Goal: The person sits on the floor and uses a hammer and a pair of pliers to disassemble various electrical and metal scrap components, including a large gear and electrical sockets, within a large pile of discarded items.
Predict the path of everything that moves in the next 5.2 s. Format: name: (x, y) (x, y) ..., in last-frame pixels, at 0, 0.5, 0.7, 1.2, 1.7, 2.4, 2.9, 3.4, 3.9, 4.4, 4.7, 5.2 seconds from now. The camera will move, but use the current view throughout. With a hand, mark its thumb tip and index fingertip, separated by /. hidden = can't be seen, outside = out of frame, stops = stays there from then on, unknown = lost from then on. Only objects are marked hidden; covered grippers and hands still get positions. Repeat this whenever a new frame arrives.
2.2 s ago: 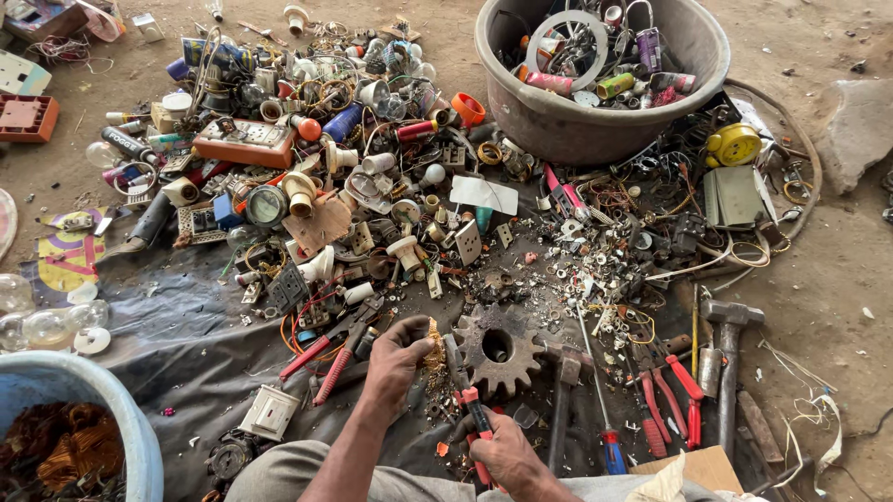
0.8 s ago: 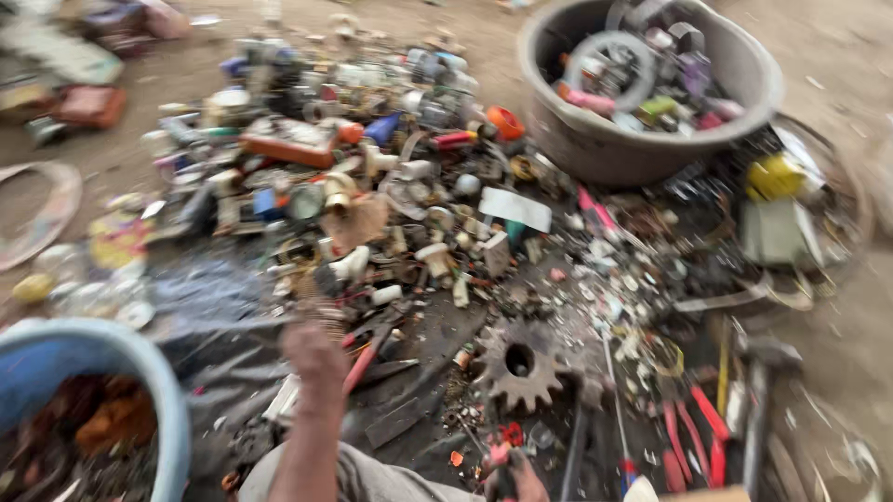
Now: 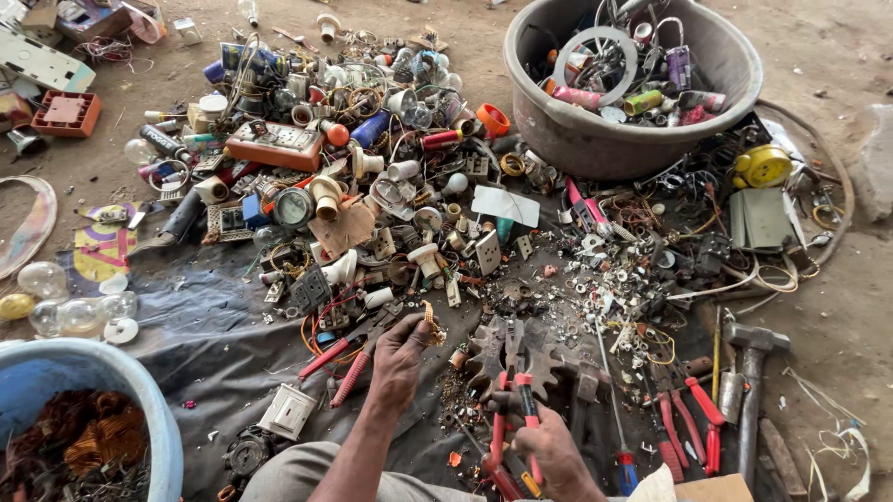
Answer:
red-and-black-handled pliers: (513, 382) (487, 397) (487, 398) (476, 402) (472, 409) (465, 408) (549, 373) (486, 403) (474, 407) (473, 411) stops
small copper wire coil piece: (433, 325) (458, 341) (430, 329) (445, 331) (446, 334) (435, 335) (424, 325) (439, 322) (436, 335) (444, 335) stops
left hand: (427, 325)/(434, 319) (452, 336)/(463, 343) (430, 321)/(440, 326) (441, 329)/(449, 329) (444, 332)/(450, 333) (416, 321)/(426, 323) (418, 312)/(428, 310) (437, 326)/(444, 322) (432, 333)/(437, 333) (442, 331)/(446, 327) (442, 331)/(445, 329) (445, 330)/(442, 336)
right hand: (518, 440)/(497, 402) (502, 458)/(474, 428) (503, 459)/(473, 431) (496, 463)/(473, 447) (495, 474)/(473, 458) (483, 460)/(472, 442) (538, 428)/(520, 403) (499, 457)/(475, 432) (492, 467)/(469, 444) (494, 473)/(471, 455) (495, 472)/(474, 456) (488, 473)/(467, 450)

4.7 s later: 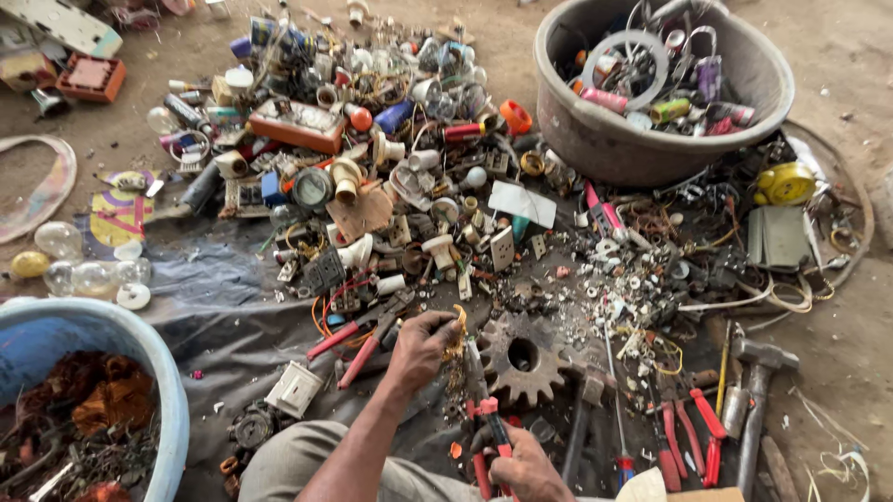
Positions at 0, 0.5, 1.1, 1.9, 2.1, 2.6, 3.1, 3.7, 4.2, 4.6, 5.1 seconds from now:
red-and-black-handled pliers: (483, 406) (480, 407) (513, 390) (468, 411) (468, 411) (469, 409) (473, 408) (478, 410) (480, 405) (465, 408) (517, 387)
small copper wire coil piece: (458, 328) (460, 323) (409, 295) (457, 318) (438, 307) (455, 318) (456, 318) (452, 313) (455, 319) (435, 319) (407, 298)
left hand: (458, 322)/(460, 321) (461, 322)/(457, 328) (408, 292)/(414, 300) (459, 322)/(457, 319) (446, 312)/(443, 310) (459, 322)/(461, 322) (461, 320)/(461, 321) (457, 314)/(456, 325) (460, 327)/(461, 328) (440, 321)/(444, 325) (412, 294)/(419, 297)
right hand: (500, 467)/(480, 449) (494, 467)/(474, 443) (504, 437)/(491, 407) (496, 473)/(458, 435) (491, 476)/(460, 434) (491, 477)/(459, 442) (491, 474)/(462, 442) (488, 472)/(465, 448) (487, 466)/(467, 450) (477, 470)/(461, 451) (503, 447)/(489, 407)

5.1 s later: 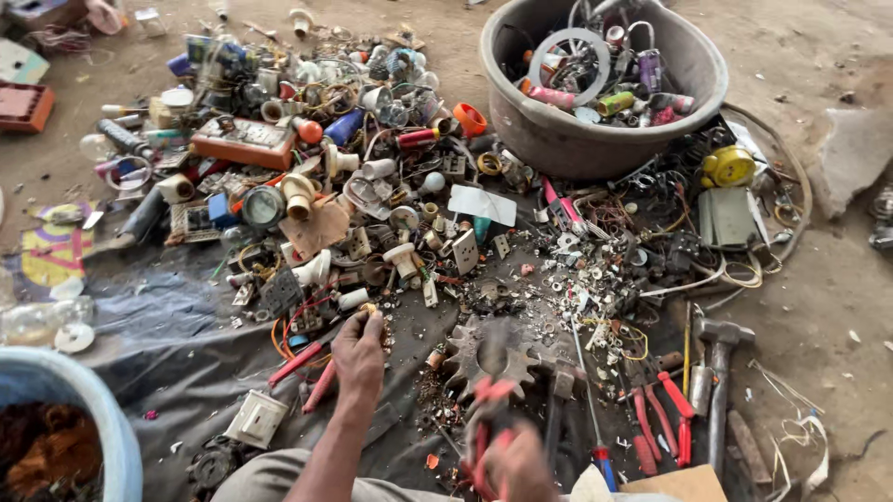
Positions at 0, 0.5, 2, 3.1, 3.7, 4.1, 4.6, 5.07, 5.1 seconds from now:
red-and-black-handled pliers: (491, 392) (502, 374) (453, 409) (457, 457) (474, 404) (450, 406) (444, 412) stops
small copper wire coil piece: (371, 314) (380, 315) (423, 329) (280, 301) (397, 321) (405, 326) (416, 332) stops
left hand: (376, 309)/(383, 311) (386, 313)/(391, 314) (426, 332)/(431, 330) (297, 305)/(305, 313) (394, 310)/(403, 317) (408, 316)/(413, 323) (418, 322)/(420, 327) stops
right hand: (481, 455)/(465, 416) (509, 430)/(484, 382) (473, 472)/(441, 442) (473, 473)/(458, 454) (492, 449)/(467, 413) (469, 466)/(444, 436) (459, 473)/(435, 444) stops

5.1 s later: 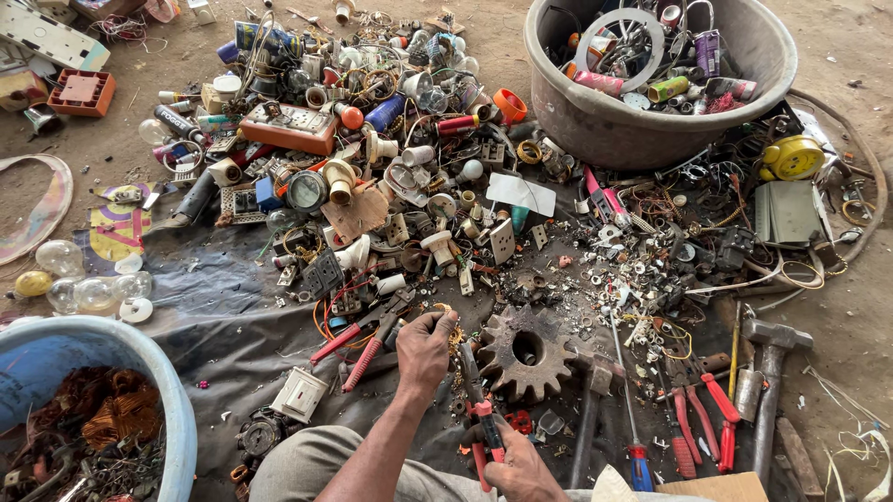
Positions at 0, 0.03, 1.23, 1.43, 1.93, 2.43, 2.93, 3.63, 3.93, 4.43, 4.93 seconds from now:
red-and-black-handled pliers: (480, 407) (480, 408) (476, 413) (476, 414) (493, 408) (469, 414) (474, 412) (490, 428) (535, 395) (471, 417) (479, 406)
small copper wire coil piece: (451, 323) (451, 323) (452, 324) (451, 323) (418, 301) (442, 314) (450, 320) (406, 315) (431, 312) (438, 311) (430, 307)
left hand: (454, 313)/(454, 318) (455, 313)/(455, 318) (458, 315)/(453, 317) (457, 315)/(453, 318) (418, 292)/(425, 298) (447, 310)/(448, 315) (453, 314)/(453, 320) (390, 295)/(401, 295) (418, 301)/(428, 297) (420, 304)/(426, 297) (447, 327)/(426, 295)
right hand: (490, 467)/(469, 442) (489, 466)/(469, 442) (490, 475)/(471, 446) (492, 472)/(472, 434) (496, 454)/(471, 428) (494, 481)/(458, 446) (492, 478)/(466, 452) (504, 469)/(485, 434) (534, 438)/(508, 403) (490, 477)/(467, 451) (493, 474)/(465, 438)

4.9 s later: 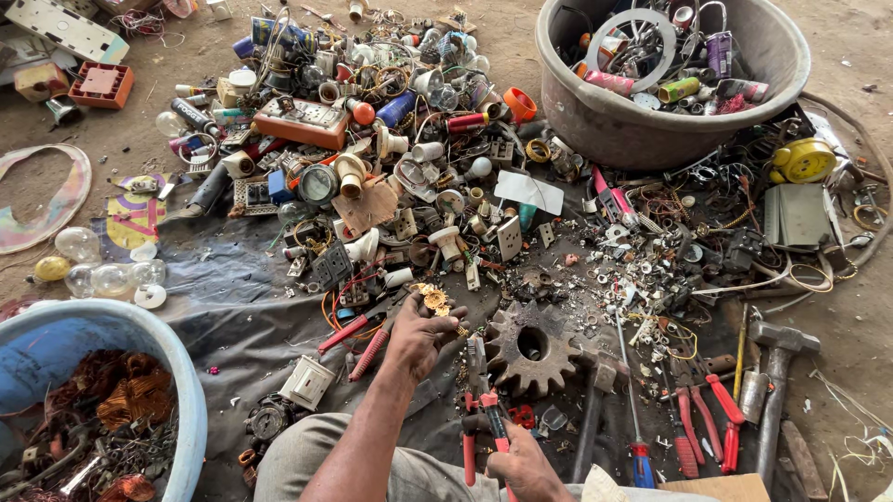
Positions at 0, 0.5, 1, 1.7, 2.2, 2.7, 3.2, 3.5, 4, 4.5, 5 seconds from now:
red-and-black-handled pliers: (483, 399) (484, 398) (490, 396) (509, 380) (503, 383) (497, 384) (497, 387) (504, 384) (500, 393) (493, 408) (496, 390)
small copper wire coil piece: (437, 300) (439, 303) (444, 300) (433, 296) (447, 298) (447, 300) (443, 303) (439, 308) (458, 323) (453, 333) (460, 326)
left hand: (453, 319)/(433, 288) (456, 322)/(440, 294) (462, 327)/(441, 293) (450, 316)/(440, 298) (465, 320)/(456, 301) (466, 319)/(457, 301) (471, 332)/(460, 311) (469, 324)/(458, 312) (466, 325)/(489, 328) (464, 327)/(477, 337) (444, 314)/(466, 316)
right hand: (495, 465)/(468, 429) (495, 461)/(471, 429) (495, 454)/(480, 437) (519, 423)/(518, 372) (508, 427)/(513, 381) (502, 437)/(490, 423) (503, 433)/(498, 407) (507, 421)/(496, 406) (509, 436)/(495, 410) (497, 440)/(482, 415) (506, 457)/(473, 424)

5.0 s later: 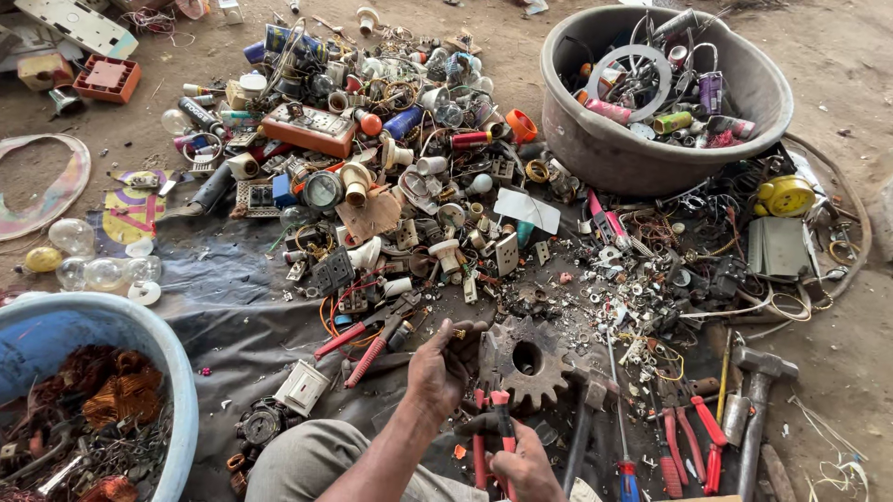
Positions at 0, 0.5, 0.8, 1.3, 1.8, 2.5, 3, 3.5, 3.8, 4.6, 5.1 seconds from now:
red-and-black-handled pliers: (491, 399) (488, 399) (486, 402) (478, 415) (470, 449) stops
small copper wire coil piece: (459, 335) (438, 321) (450, 331) (433, 316) (505, 374) (559, 281) (527, 288) (545, 285) (546, 286) (544, 376) (546, 390)
left hand: (443, 322)/(465, 324) (454, 335)/(449, 360) (474, 343)/(480, 337) (438, 311)/(453, 308) (513, 415)/(502, 435) (482, 340)/(486, 349) (492, 340)/(492, 348) (493, 342)/(493, 350) (493, 342)/(495, 350) (532, 379)/(540, 381) (528, 369)/(533, 390)
right hand: (501, 466)/(469, 433) (503, 466)/(466, 429) (487, 459)/(471, 434) (490, 458)/(477, 421) (509, 407)/(522, 371) (564, 290)/(557, 287) (531, 294)/(532, 284) (556, 287)/(555, 282) (562, 289)/(559, 286) (551, 391)/(552, 367) (565, 386)/(555, 383)

